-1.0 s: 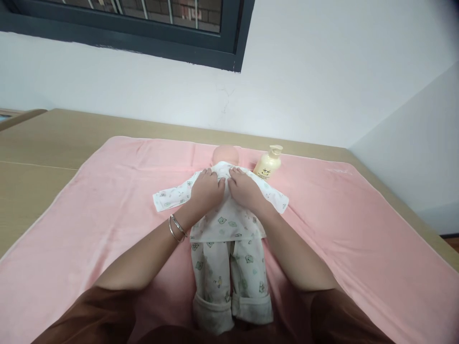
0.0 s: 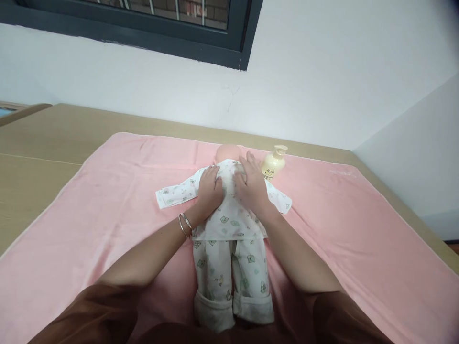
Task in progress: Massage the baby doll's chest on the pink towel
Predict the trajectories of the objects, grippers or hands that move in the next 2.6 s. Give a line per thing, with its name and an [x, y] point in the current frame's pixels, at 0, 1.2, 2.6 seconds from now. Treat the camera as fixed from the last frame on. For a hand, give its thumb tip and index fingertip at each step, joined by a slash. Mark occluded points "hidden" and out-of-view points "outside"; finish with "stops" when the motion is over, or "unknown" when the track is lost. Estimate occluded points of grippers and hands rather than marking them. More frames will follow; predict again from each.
left hand: [218, 178]/[221, 168] [216, 175]/[221, 168] [253, 142]/[268, 143]
right hand: [236, 173]/[237, 159] [237, 173]/[230, 163] [273, 142]/[267, 141]

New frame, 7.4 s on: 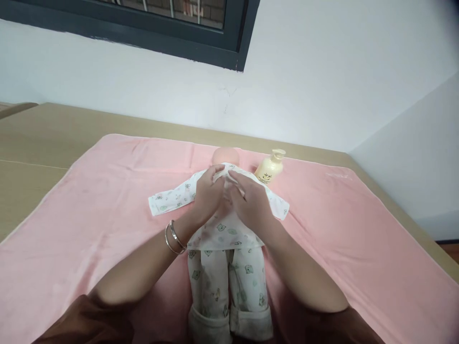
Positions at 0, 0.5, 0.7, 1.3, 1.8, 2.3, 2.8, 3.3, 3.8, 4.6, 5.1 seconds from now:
left hand: [222, 176]/[226, 166] [218, 181]/[223, 171] [218, 181]/[221, 171] [216, 179]/[221, 170] [219, 178]/[224, 172] [225, 184]/[229, 174] [216, 177]/[222, 171] [217, 180]/[221, 171] [221, 184]/[218, 172] [223, 185]/[221, 173] [222, 184]/[223, 177]
right hand: [233, 184]/[225, 172] [228, 180]/[229, 169] [229, 185]/[232, 172] [223, 191]/[225, 175] [224, 193]/[224, 176] [230, 182]/[228, 170] [224, 186]/[224, 172] [226, 183]/[228, 170] [232, 180]/[235, 170] [232, 183]/[236, 173] unknown

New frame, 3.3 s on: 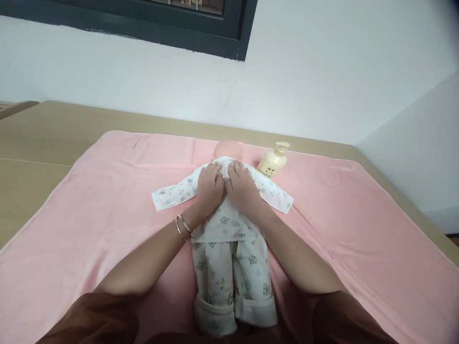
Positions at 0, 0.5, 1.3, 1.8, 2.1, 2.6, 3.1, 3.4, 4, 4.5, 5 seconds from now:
left hand: [219, 175]/[223, 166] [223, 179]/[220, 167] [225, 179]/[223, 168] [224, 179]/[225, 172] [223, 176]/[223, 168] [222, 175]/[222, 166] [226, 180]/[226, 173] [224, 176]/[225, 172] [228, 180]/[226, 170] [224, 176]/[223, 169] [225, 177]/[222, 168]

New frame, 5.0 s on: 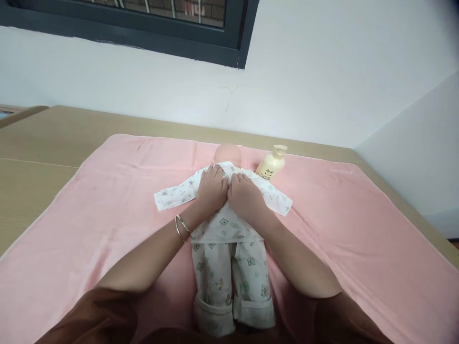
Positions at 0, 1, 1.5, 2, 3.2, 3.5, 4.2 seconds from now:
left hand: [224, 178]/[222, 169] [215, 172]/[220, 165] [218, 176]/[223, 170] [218, 177]/[223, 169] [259, 131]/[272, 135] [252, 143]/[253, 141] [238, 153]/[251, 149]
right hand: [231, 184]/[229, 182] [233, 175]/[231, 161] [232, 176]/[231, 165] [231, 174]/[231, 162] [272, 143]/[268, 142] [269, 142]/[271, 141] [252, 150]/[258, 129]

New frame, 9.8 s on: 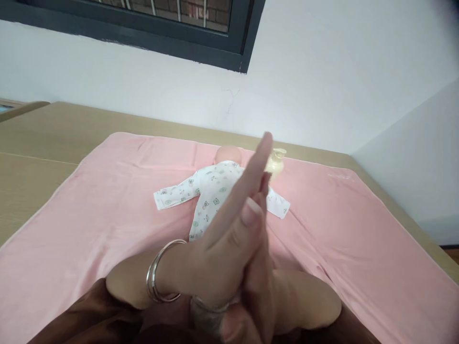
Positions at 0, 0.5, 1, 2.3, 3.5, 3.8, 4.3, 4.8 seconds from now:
baby doll in white patterned pajamas: [219, 209] [219, 209] [219, 209] [227, 221] stops

